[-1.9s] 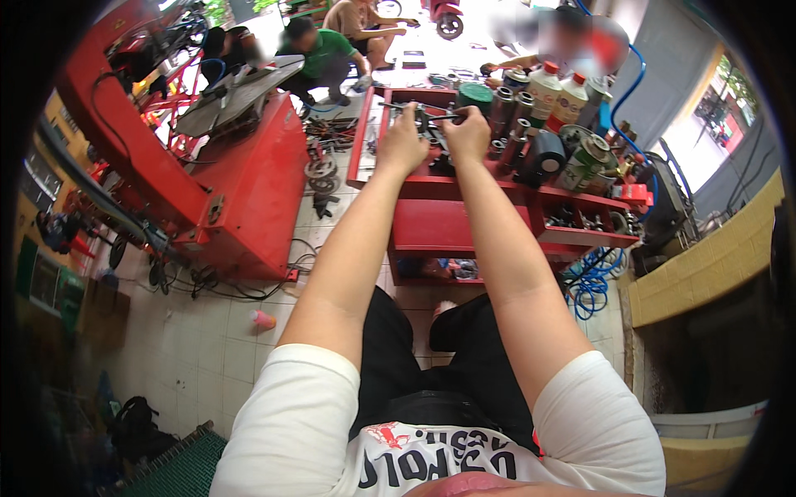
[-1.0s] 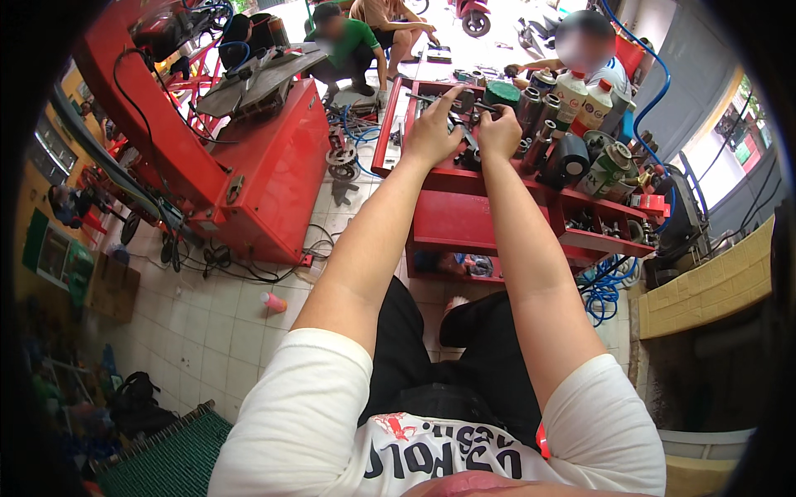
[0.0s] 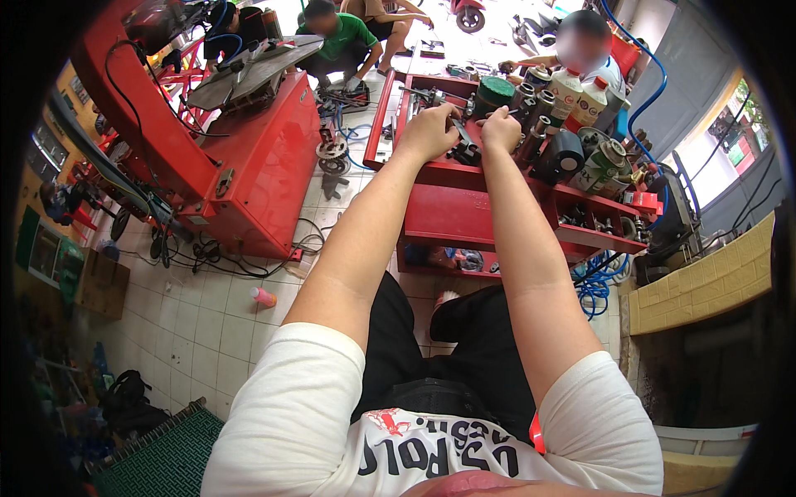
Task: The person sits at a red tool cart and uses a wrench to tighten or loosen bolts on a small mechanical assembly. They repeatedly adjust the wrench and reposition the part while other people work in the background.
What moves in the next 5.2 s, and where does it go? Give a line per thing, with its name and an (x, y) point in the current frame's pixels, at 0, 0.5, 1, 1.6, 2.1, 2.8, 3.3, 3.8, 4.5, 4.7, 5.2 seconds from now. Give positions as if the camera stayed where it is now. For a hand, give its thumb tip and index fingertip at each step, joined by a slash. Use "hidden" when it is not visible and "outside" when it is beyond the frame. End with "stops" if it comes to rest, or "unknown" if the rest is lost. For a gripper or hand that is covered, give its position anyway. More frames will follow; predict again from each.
left hand: (455, 129)/(456, 117) (457, 131)/(456, 123) (456, 132)/(455, 125) (458, 132)/(456, 126) (456, 132)/(454, 126) (456, 133)/(455, 128) (456, 133)/(454, 128) (457, 133)/(455, 129) (456, 134)/(454, 128) (455, 136)/(454, 130) (453, 143)/(449, 140)
right hand: (504, 105)/(486, 117) (498, 98)/(485, 113) (510, 103)/(489, 116) (504, 106)/(490, 120) (500, 107)/(490, 123) (506, 107)/(491, 122) (498, 101)/(485, 115) (496, 101)/(485, 118) (497, 102)/(486, 118) (490, 100)/(482, 117) (466, 106)/(468, 120)

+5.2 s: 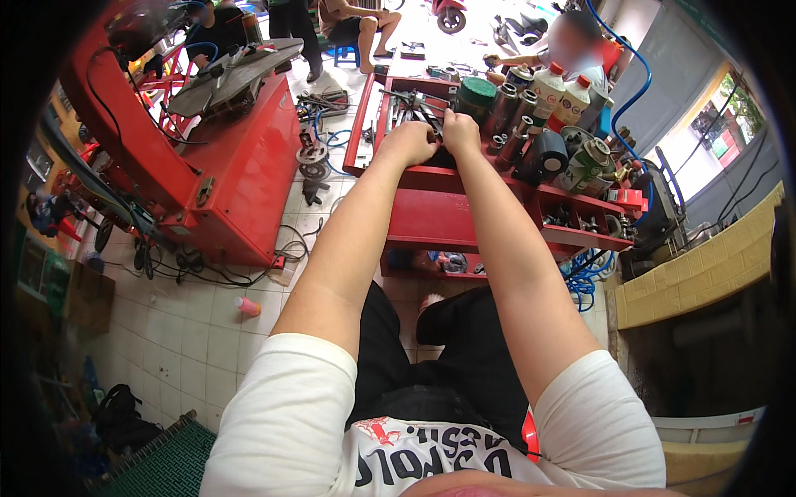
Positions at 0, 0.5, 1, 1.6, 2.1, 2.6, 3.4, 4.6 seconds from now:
small dark metal assembly: (453, 96) (453, 96) (453, 96) (453, 96) (453, 96) (453, 96) (453, 96) (408, 118)
left hand: (433, 146)/(429, 143) (433, 148)/(429, 143) (432, 148)/(429, 140) (432, 146)/(428, 138) (434, 143)/(431, 135) (425, 475)/(447, 471) (440, 335)/(431, 317) (413, 129)/(408, 120)

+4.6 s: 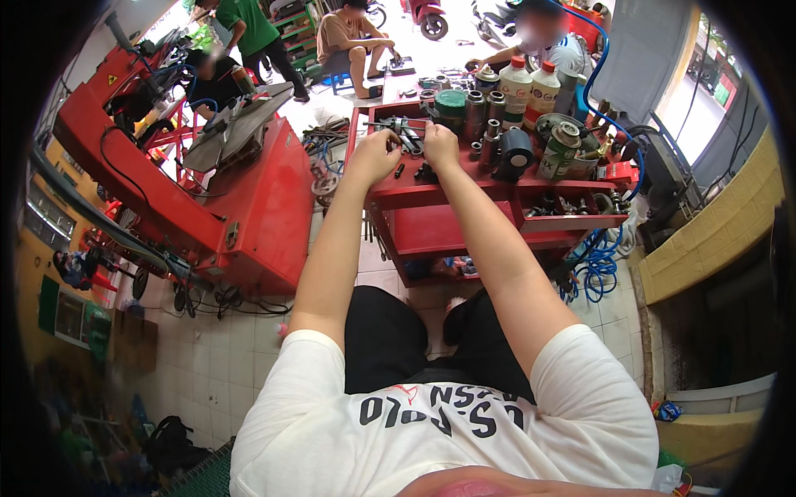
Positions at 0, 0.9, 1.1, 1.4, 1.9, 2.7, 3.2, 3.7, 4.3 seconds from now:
small dark metal assembly: (393, 144) (361, 140) (374, 139) (389, 135) (378, 142) (376, 143) (382, 147) (386, 151) (393, 151)
left hand: (398, 154)/(393, 146) (368, 131)/(380, 132) (374, 130)/(386, 137) (388, 130)/(394, 143) (386, 133)/(389, 146) (392, 142)/(382, 136) (398, 148)/(389, 140) (402, 151)/(394, 143) (404, 154)/(397, 145)
right hand: (428, 121)/(426, 133) (388, 144)/(396, 142) (394, 153)/(405, 141) (419, 158)/(429, 139) (427, 163)/(436, 155) (426, 145)/(433, 144) (427, 152)/(427, 145) (426, 158)/(428, 154) (429, 162)/(429, 156)

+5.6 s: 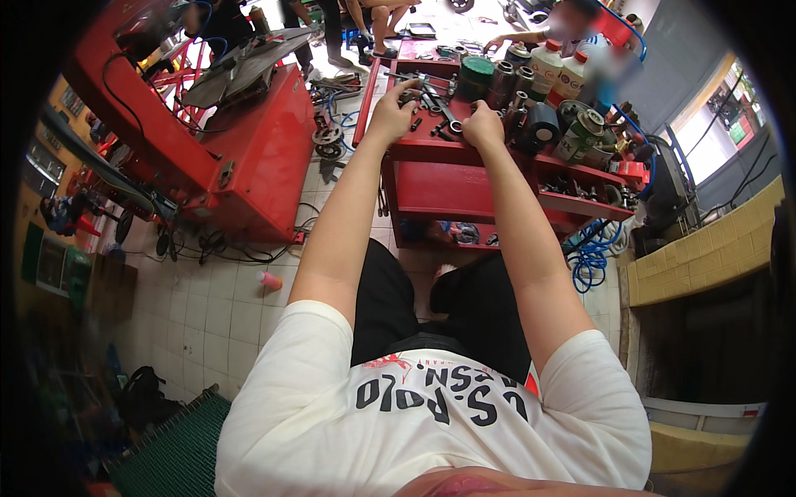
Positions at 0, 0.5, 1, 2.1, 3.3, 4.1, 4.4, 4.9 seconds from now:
small dark metal assembly: (408, 98) (408, 102) (416, 108) (433, 123) (434, 122) (434, 122) (424, 124) (427, 123)
left hand: (415, 103)/(418, 84) (425, 110)/(420, 89) (423, 119)/(423, 99) (425, 125)/(431, 113) (427, 127)/(434, 115) (427, 124)/(435, 113) (417, 124)/(425, 115) (418, 127)/(426, 116)
right hand: (468, 119)/(475, 107) (449, 122)/(458, 114) (442, 137)/(452, 131) (442, 119)/(446, 114) (439, 112)/(449, 122) (442, 115)/(450, 126) (433, 117)/(441, 125) (435, 117)/(441, 123)

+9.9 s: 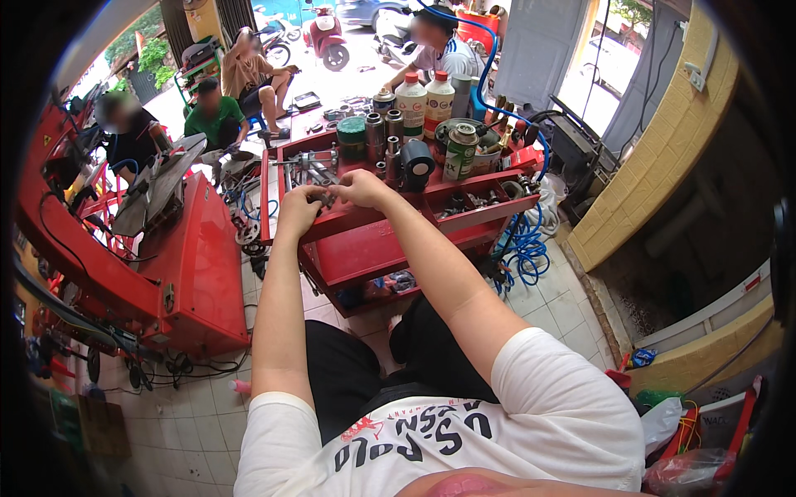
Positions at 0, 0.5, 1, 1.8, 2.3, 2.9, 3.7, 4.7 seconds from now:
right hand: (330, 193)/(337, 192) (330, 189)/(333, 188) (335, 189)/(335, 188) (329, 189)/(338, 188) (331, 188)/(340, 186) (332, 188)/(339, 184) (359, 147)/(348, 173) (380, 137)/(359, 156)

